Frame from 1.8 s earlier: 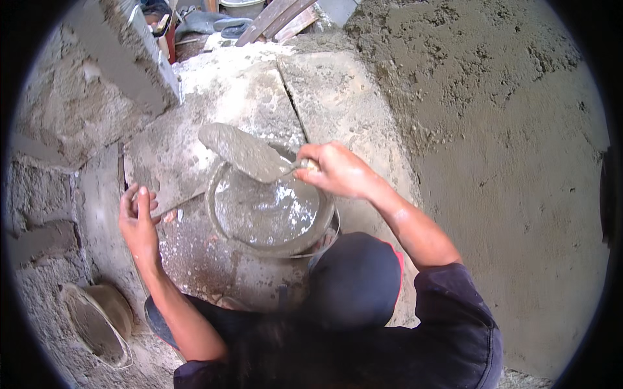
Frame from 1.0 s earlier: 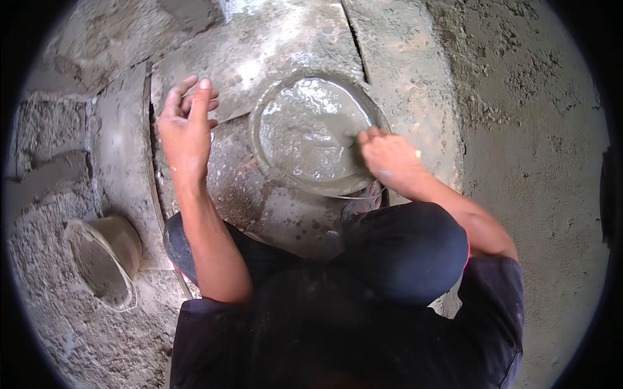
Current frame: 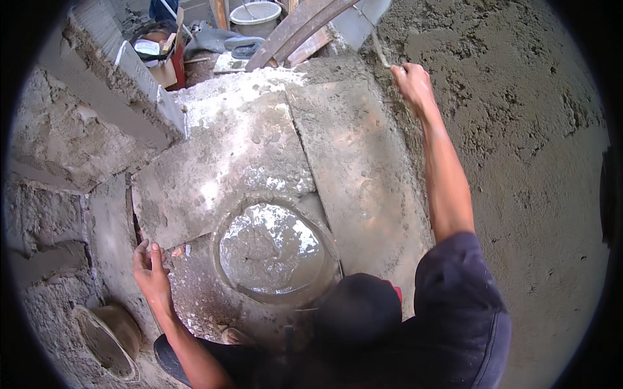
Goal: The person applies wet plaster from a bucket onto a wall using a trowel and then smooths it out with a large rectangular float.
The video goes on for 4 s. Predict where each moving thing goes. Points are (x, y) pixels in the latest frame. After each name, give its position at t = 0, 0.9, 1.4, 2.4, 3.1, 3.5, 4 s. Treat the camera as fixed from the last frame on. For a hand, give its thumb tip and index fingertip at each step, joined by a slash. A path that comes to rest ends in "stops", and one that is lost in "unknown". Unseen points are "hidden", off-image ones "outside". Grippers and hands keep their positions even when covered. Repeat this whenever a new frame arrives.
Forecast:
pointed plastering trowel: (370, 29) (257, 241) (408, 13) (248, 190) (287, 232) (271, 265) (326, 117)
left hand: (154, 245)/(147, 241) (134, 243)/(131, 234) (157, 237)/(150, 233) (140, 240)/(134, 234) (149, 230)/(143, 223) (133, 246)/(131, 236) (137, 240)/(130, 233)
right hand: (393, 67)/(401, 74) (299, 254)/(308, 242) (417, 35)/(416, 44) (300, 206)/(302, 200) (338, 227)/(344, 212) (319, 273)/(325, 263) (368, 134)/(365, 137)

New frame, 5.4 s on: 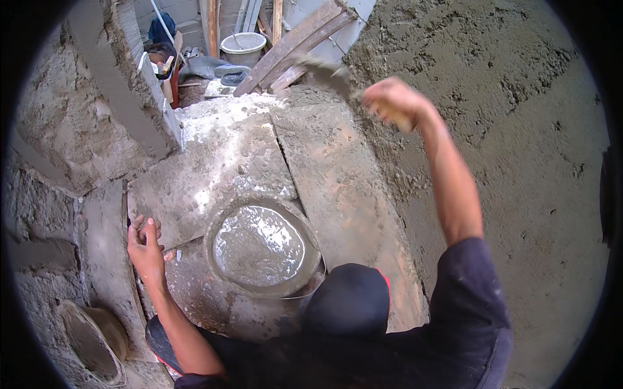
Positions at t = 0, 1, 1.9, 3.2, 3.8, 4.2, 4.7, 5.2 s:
pointed plastering trowel: (333, 78) (252, 206) (275, 228) (318, 108) (267, 248) (321, 152) (285, 217) (266, 246)
left hand: (149, 219)/(142, 216) (136, 223)/(130, 218) (149, 216)/(146, 213) (142, 217)/(136, 213) (134, 223)/(130, 216) (137, 215)/(132, 212) (147, 211)/(142, 205) (137, 212)/(132, 207)
right hand: (364, 93)/(361, 100) (303, 221)/(305, 207) (306, 241)/(309, 232) (372, 143)/(381, 132) (310, 260)/(314, 249) (364, 166)/(360, 170) (330, 233)/(337, 219) (314, 254)/(319, 244)

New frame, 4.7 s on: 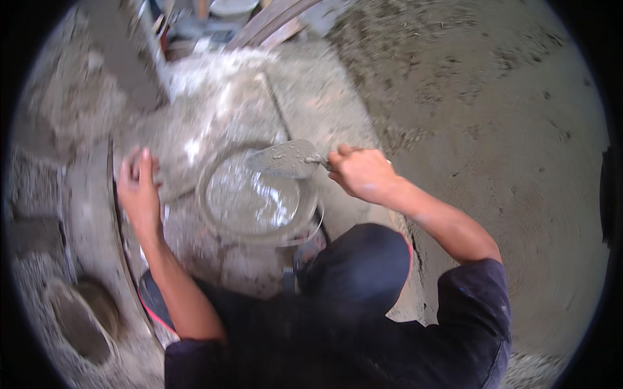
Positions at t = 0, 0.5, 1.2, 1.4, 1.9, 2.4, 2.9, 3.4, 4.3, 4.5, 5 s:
pointed plastering trowel: (290, 159) (267, 192) (431, 41) (296, 162) (258, 204) (262, 171) (314, 139) (263, 207) (345, 97) (289, 160) (268, 195)
left hand: (147, 150)/(140, 148) (137, 150)/(130, 150) (139, 155)/(131, 155) (155, 148)/(147, 147) (127, 161)/(121, 161) (122, 165)/(117, 163) (146, 151)/(140, 149) (129, 162)/(124, 161) (147, 152)/(142, 150) (152, 143)/(145, 142) (137, 155)/(132, 153)
right hand: (336, 177)/(343, 164) (317, 200)/(322, 190) (449, 73)/(446, 75) (343, 179)/(347, 168) (310, 207)/(312, 197) (324, 186)/(325, 184) (362, 164)/(369, 155) (307, 210)/(313, 202) (383, 133)/(391, 135) (327, 173)/(329, 168) (317, 207)/(323, 198)

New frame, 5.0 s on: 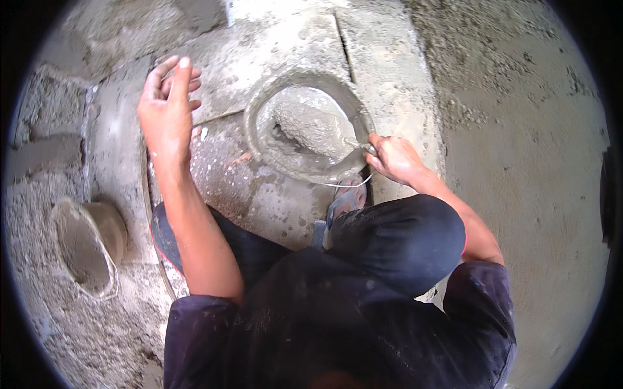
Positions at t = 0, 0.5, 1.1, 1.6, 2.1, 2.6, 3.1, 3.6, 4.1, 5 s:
pointed plastering trowel: (320, 131) (364, 136) (358, 110) (324, 130) (448, 66) (353, 108) (322, 130) (528, 85) (373, 97) (305, 142)
left hand: (188, 57)/(179, 61) (191, 67)/(185, 66) (207, 49)/(199, 49) (145, 90)/(146, 86) (170, 83)/(169, 78) (182, 69)/(182, 63) (152, 91)/(153, 85) (196, 70)/(192, 66) (175, 50)/(176, 48) (155, 83)/(155, 85)
right hand: (370, 155)/(377, 148) (424, 177)/(423, 177) (391, 137)/(394, 130) (367, 153)/(378, 146) (480, 104)/(472, 109) (392, 136)/(394, 127) (363, 157)/(367, 145) (548, 146)/(544, 152) (422, 133)/(429, 122) (346, 163)/(355, 155)

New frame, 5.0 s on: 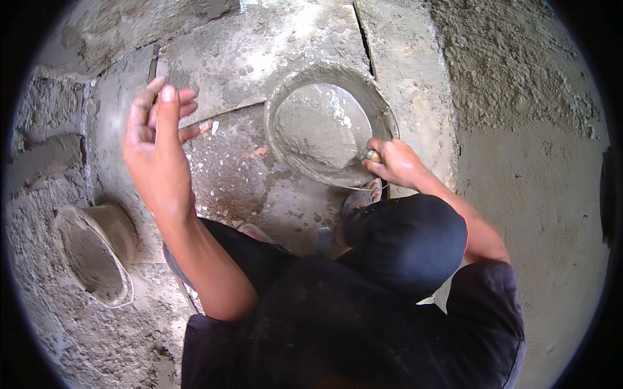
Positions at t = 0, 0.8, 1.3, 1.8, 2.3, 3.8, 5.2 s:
pointed plastering trowel: (325, 140) (536, 219) (576, 121) (333, 147) (323, 111) (315, 129) (359, 131)
left hand: (171, 83)/(167, 81) (187, 345)/(189, 347) (208, 338)/(197, 331) (241, 346)/(209, 320) (235, 341)/(212, 318) (255, 349)/(220, 325) (254, 350)/(217, 328)
right hand: (367, 164)/(376, 156) (569, 260)/(545, 240) (594, 209)/(586, 205) (337, 173)/(343, 170) (366, 171)/(371, 164) (339, 166)/(349, 160) (368, 161)/(373, 156)

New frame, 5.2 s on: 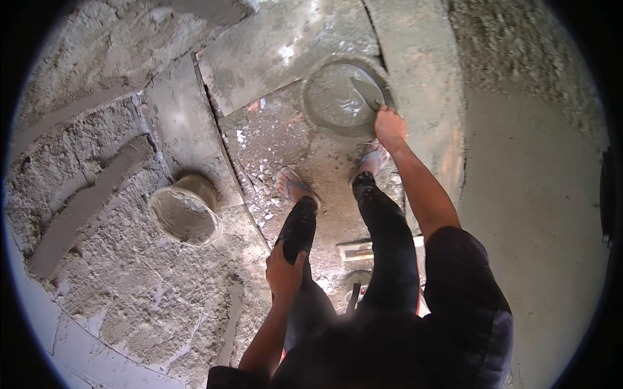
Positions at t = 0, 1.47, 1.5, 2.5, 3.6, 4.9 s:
pointed plastering trowel: (368, 94) (493, 38) (469, 53) (351, 89) (378, 114) hidden
left hand: (304, 254)/(281, 243) (291, 245)/(278, 242) (298, 241)/(284, 236) (295, 247)/(275, 234) (304, 249)/(275, 239) (307, 238)/(281, 240)
right hand: (377, 117)/(381, 112) (524, 83)/(521, 87) (502, 101)/(502, 103) (367, 124)/(378, 119) (400, 144)/(404, 137) unknown

